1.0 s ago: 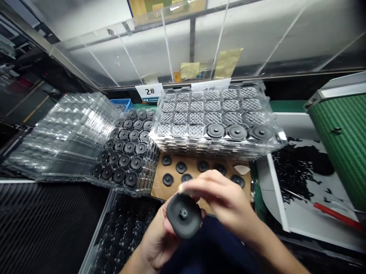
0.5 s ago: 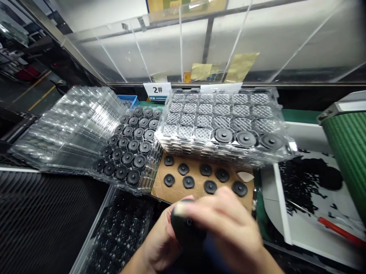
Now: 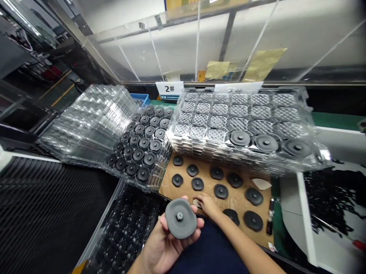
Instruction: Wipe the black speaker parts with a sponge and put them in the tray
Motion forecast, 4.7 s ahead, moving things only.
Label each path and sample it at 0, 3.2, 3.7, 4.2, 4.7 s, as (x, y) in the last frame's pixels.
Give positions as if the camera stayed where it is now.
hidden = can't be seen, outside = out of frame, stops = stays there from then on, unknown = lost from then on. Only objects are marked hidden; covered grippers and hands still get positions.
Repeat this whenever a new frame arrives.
black speaker part: hidden hidden hidden (336, 270) (223, 245)

